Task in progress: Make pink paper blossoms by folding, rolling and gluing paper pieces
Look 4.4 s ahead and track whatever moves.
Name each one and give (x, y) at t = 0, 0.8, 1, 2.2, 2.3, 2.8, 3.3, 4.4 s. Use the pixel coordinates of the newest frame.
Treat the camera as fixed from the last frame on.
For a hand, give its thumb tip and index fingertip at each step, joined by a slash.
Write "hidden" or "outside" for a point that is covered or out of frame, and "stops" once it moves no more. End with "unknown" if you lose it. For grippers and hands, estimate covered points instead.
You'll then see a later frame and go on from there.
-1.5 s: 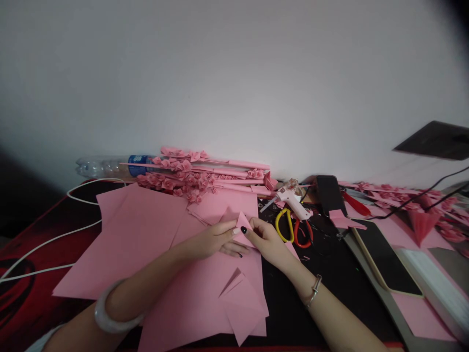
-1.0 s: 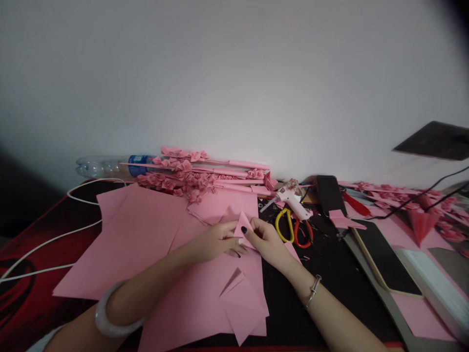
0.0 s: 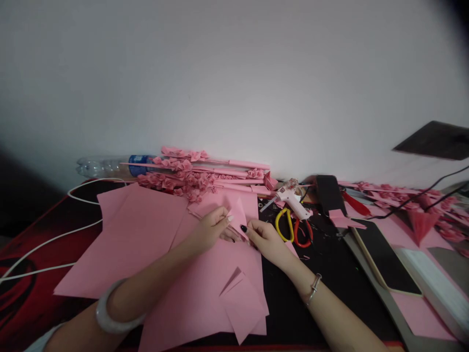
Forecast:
small creased pink paper square: (239, 219) (243, 234) (243, 237) (238, 219) (238, 219) (235, 217) (236, 225) (238, 228)
left hand: (239, 216)/(227, 223) (243, 231)/(232, 235) (245, 233)/(232, 237) (241, 221)/(238, 218) (241, 221)/(239, 217) (241, 218)/(242, 218) (240, 224)/(240, 221) (237, 227)/(239, 219)
right hand: (243, 228)/(254, 241) (242, 225)/(254, 240) (244, 224)/(255, 236) (241, 233)/(241, 208) (241, 233)/(240, 209) (249, 223)/(240, 220) (247, 221)/(252, 234) (245, 226)/(242, 219)

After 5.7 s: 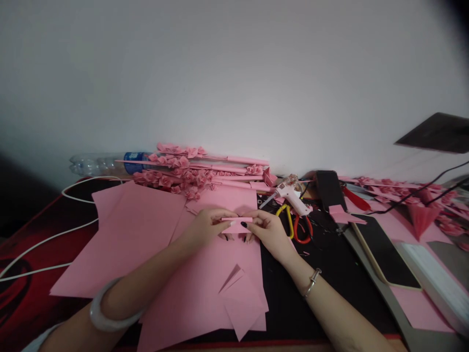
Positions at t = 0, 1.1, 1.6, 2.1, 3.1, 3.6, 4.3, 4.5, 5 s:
small creased pink paper square: (237, 225) (237, 225) (237, 225) (237, 238) (238, 229) (236, 232) (239, 226) (240, 223) (243, 218)
left hand: (234, 223)/(238, 221) (232, 223)/(238, 221) (231, 223)/(233, 226) (236, 236)/(235, 237) (233, 226)/(229, 230) (234, 222)/(217, 229) (240, 236)/(245, 215) (238, 231)/(242, 212) (238, 222)/(240, 213)
right hand: (242, 225)/(242, 219) (243, 224)/(241, 219) (243, 224)/(242, 220) (242, 229)/(244, 238) (244, 220)/(250, 230) (243, 223)/(250, 234) (245, 218)/(244, 217) (246, 220)/(243, 208) (241, 226)/(239, 221)

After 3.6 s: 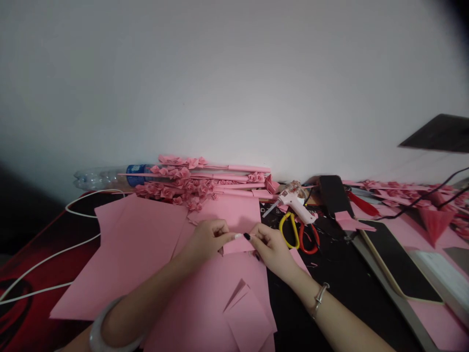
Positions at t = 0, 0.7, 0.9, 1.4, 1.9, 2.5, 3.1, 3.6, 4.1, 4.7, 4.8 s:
small creased pink paper square: (239, 244) (242, 237) (242, 234) (246, 229) (245, 232) (242, 231) (243, 237) stops
left hand: (237, 234)/(219, 241) (243, 248)/(247, 225) (241, 243)/(245, 222) (240, 234)/(243, 224) (241, 231)/(238, 237) (243, 233)/(243, 224) (235, 230)/(237, 230) (242, 236)/(237, 228) (240, 230)/(240, 230) (237, 243)/(242, 226) (237, 242)/(243, 227)
right hand: (246, 235)/(254, 246) (248, 229)/(247, 227) (248, 231)/(246, 218) (244, 238)/(241, 232) (248, 231)/(249, 236) (245, 235)/(248, 241) (253, 235)/(244, 231) (245, 238)/(239, 228) stops

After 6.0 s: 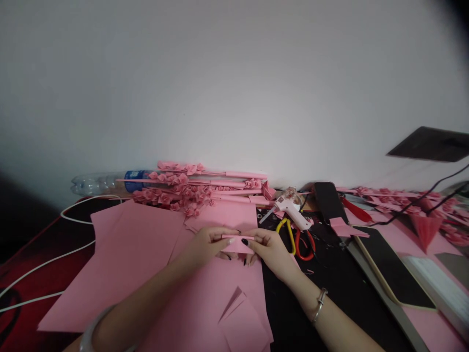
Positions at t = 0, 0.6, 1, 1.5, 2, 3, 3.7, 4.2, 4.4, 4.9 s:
small creased pink paper square: (238, 243) (237, 245) (238, 244) (237, 244) (237, 244) (237, 244) (238, 253) (239, 257) (239, 253) (236, 246)
left hand: (238, 242)/(240, 236) (236, 244)/(240, 237) (234, 245)/(240, 238) (234, 246)/(238, 241) (236, 244)/(238, 240) (233, 245)/(236, 241) (233, 254)/(231, 256) (236, 256)/(230, 257) (237, 254)/(227, 253) (237, 246)/(229, 247)
right hand: (242, 241)/(237, 237) (240, 244)/(238, 240) (241, 243)/(238, 240) (241, 244)/(237, 241) (241, 244)/(236, 240) (239, 245)/(238, 242) (240, 249)/(243, 256) (240, 244)/(255, 255) (242, 239)/(257, 251) (245, 235)/(252, 247)

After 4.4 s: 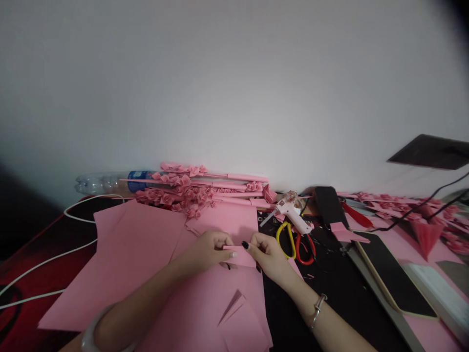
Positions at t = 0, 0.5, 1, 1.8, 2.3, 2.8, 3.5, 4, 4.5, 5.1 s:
small creased pink paper square: (240, 255) (237, 248) (235, 254) (242, 243) (246, 237) (242, 243) (244, 252) (239, 243) (241, 237) (244, 243)
left hand: (238, 256)/(228, 255) (238, 248)/(229, 249) (235, 244)/(221, 252) (240, 254)/(242, 233) (234, 237)/(236, 232) (236, 244)/(236, 247) (230, 247)/(236, 244) (225, 234)/(226, 236) (219, 225)/(217, 229) (235, 244)/(235, 248)
right hand: (243, 241)/(258, 254) (246, 238)/(253, 250) (242, 245)/(251, 262) (249, 236)/(245, 235) (243, 245)/(243, 229) (245, 241)/(241, 240) (258, 251)/(246, 245) (264, 242)/(257, 238) (267, 236)/(262, 232) (261, 237)/(256, 233)

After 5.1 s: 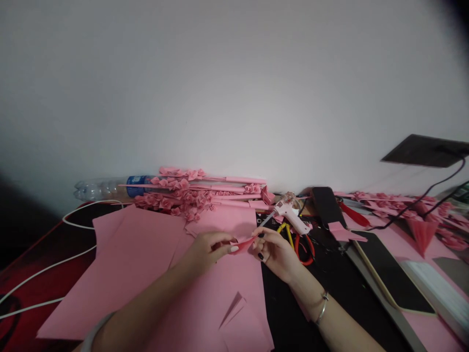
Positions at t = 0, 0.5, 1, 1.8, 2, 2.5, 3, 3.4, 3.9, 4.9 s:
small creased pink paper square: (243, 245) (241, 239) (237, 237) (241, 252) (242, 253) (244, 239) (235, 221) (235, 230) (234, 231) (239, 233)
left hand: (234, 247)/(234, 250) (230, 247)/(225, 251) (236, 246)/(233, 228) (231, 248)/(236, 241) (231, 249)/(238, 244) (224, 234)/(225, 234) (215, 220)/(214, 218) (227, 228)/(227, 227) (229, 230)/(228, 231) (237, 235)/(236, 254)
right hand: (260, 239)/(254, 235) (243, 245)/(244, 220) (243, 243)/(237, 243) (253, 250)/(245, 241) (256, 253)/(245, 245) (264, 244)/(254, 235) (253, 236)/(250, 222) (248, 236)/(249, 244) (247, 238)/(248, 245) (253, 237)/(252, 258)

